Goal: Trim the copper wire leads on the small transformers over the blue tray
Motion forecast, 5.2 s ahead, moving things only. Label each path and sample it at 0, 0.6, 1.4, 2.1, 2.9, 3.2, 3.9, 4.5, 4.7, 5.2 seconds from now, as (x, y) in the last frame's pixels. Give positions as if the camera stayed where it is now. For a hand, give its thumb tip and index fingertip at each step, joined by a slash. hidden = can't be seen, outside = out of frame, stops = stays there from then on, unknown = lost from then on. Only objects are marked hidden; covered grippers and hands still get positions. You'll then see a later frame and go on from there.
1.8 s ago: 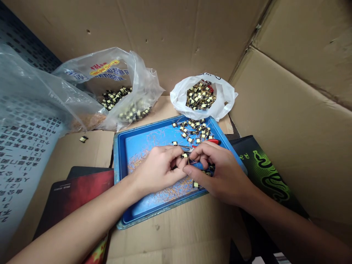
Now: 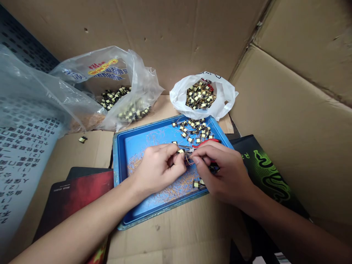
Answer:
small yellow and black transformer: (181, 153) (185, 155) (189, 160) (192, 168) (190, 165) (191, 166) (190, 154) (186, 149) (185, 149) (187, 153)
left hand: (182, 155)/(173, 168) (186, 156)/(181, 169) (192, 160)/(175, 174) (191, 171)/(175, 180) (195, 168)/(177, 182) (195, 170)/(175, 181) (193, 159)/(192, 172) (190, 157)/(185, 154) (189, 157)/(186, 153) (195, 161)/(191, 162)
right hand: (196, 159)/(194, 165) (192, 160)/(189, 158) (196, 157)/(194, 163) (197, 154)/(191, 155) (193, 165)/(191, 163) (192, 165)/(191, 164) (197, 156)/(194, 153) (184, 164)/(192, 143) (192, 154)/(193, 151) (204, 158)/(204, 148)

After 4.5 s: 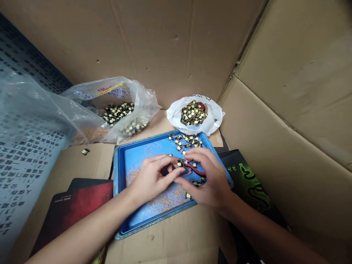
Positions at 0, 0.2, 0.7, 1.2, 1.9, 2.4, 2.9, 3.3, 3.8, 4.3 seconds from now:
small yellow and black transformer: (180, 164) (180, 164) (181, 167) (182, 165) (180, 165) (178, 165) (177, 163) (173, 159) (166, 158) (167, 155)
red-handled needle-nose pliers: (193, 166) (193, 166) (193, 166) (193, 166) (193, 166) (193, 166) (193, 166) (196, 165) (195, 160) (192, 157)
left hand: (184, 171)/(180, 167) (183, 171)/(180, 167) (187, 175)/(184, 175) (183, 175)/(189, 165) (183, 170)/(184, 166) (183, 173)/(180, 163) (185, 168)/(183, 164) (182, 164)/(184, 161) (174, 158)/(179, 160) (171, 157)/(176, 158)
right hand: (179, 178)/(185, 160) (185, 169)/(186, 166) (195, 173)/(195, 165) (189, 166)/(187, 169) (186, 172)/(187, 179) (191, 171)/(186, 159) (202, 161)/(198, 155) (198, 171)/(192, 156) (202, 166)/(193, 153) (194, 161)/(193, 159)

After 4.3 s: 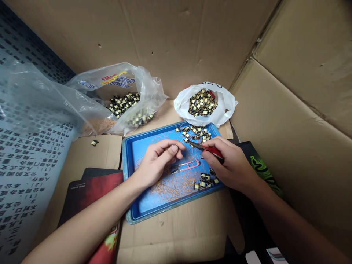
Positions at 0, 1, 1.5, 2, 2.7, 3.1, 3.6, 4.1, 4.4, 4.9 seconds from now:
small yellow and black transformer: (175, 147) (176, 147) (175, 148) (175, 149) (176, 149) (176, 149) (173, 148) (176, 150) (176, 150) (180, 153)
red-handled needle-nose pliers: (207, 149) (206, 150) (206, 152) (204, 158) (205, 155) (205, 154) (224, 139) (208, 150) (208, 151) (205, 155)
left hand: (180, 148)/(185, 149) (180, 150)/(185, 151) (180, 150)/(186, 151) (180, 151)/(185, 152) (182, 151)/(186, 153) (181, 151)/(185, 153) (179, 150)/(183, 152) (180, 151)/(188, 153) (181, 152)/(188, 153) (182, 154)/(189, 157)
right hand: (203, 153)/(202, 150) (203, 154)/(203, 151) (203, 155)/(203, 151) (204, 156)/(206, 153) (201, 158)/(202, 156) (202, 155)/(202, 150) (216, 142)/(218, 140) (204, 152)/(203, 147) (205, 152)/(204, 148) (201, 157)/(201, 154)

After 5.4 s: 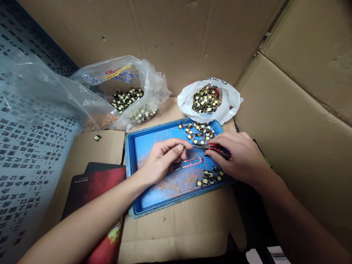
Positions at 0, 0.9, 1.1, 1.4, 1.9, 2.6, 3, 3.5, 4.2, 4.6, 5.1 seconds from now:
small yellow and black transformer: (182, 147) (185, 145) (185, 145) (187, 145) (190, 148) (193, 151) (194, 152) (193, 150) (194, 151) (191, 150) (151, 114)
red-handled needle-nose pliers: (212, 147) (219, 141) stops
pink thread snips: (189, 164) (189, 164) (189, 171) (192, 171) (207, 147) (207, 153) (207, 154) (206, 154) (207, 155) (211, 148) (209, 149)
left hand: (186, 147)/(193, 149) (187, 150)/(190, 142) (187, 149)/(190, 143) (189, 148)/(190, 142) (192, 150)/(194, 144) (193, 153)/(196, 146) (194, 154)/(197, 149) (193, 151)/(196, 148) (194, 154)/(195, 149) (189, 152)/(195, 149) (159, 121)/(148, 109)
right hand: (207, 151)/(209, 147) (197, 165)/(197, 167) (196, 169)/(195, 170) (194, 172)/(193, 171) (209, 154)/(203, 147) (203, 153)/(196, 153) (204, 154)/(195, 153) (203, 154)/(196, 152) (204, 156)/(196, 154) (215, 148)/(207, 144) (209, 148)/(202, 143)

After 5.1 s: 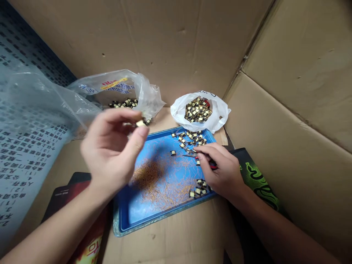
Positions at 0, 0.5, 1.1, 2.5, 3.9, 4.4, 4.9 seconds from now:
small yellow and black transformer: (173, 153) (173, 153) (173, 153) (180, 159) (181, 161) (182, 163) (184, 167)
pink thread snips: (200, 158) (202, 157) (202, 158) (190, 177) stops
right hand: (201, 156)/(194, 152) (201, 157)/(193, 153) (200, 158)/(195, 145) (187, 158)/(181, 156) (186, 165)/(184, 161) (189, 164)/(191, 168) (188, 167)/(189, 180)

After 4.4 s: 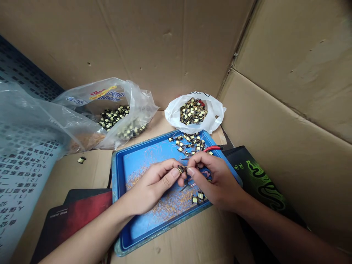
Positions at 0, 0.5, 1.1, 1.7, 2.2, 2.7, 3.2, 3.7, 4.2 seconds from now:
small yellow and black transformer: (181, 169) (184, 174) (185, 180) (187, 184) (186, 184) (187, 182) (185, 183) (169, 162) (169, 161)
red-handled needle-nose pliers: (205, 151) (205, 151) (205, 151) (205, 151) (205, 151) (205, 151) (205, 151) (205, 151) (200, 161)
left hand: (182, 170)/(185, 181) (187, 177)/(184, 188) (186, 182)/(184, 196) (189, 189)/(181, 197) (187, 186)/(180, 198) (186, 184)/(180, 197) (186, 184)/(180, 198) (168, 164)/(173, 173) (169, 162)/(173, 171)
right hand: (189, 170)/(191, 174) (188, 174)/(191, 188) (188, 179)/(193, 192) (190, 181)/(197, 192) (190, 183)/(199, 193) (188, 180)/(197, 190) (188, 184)/(194, 193) (201, 163)/(199, 153) (207, 165)/(199, 147)

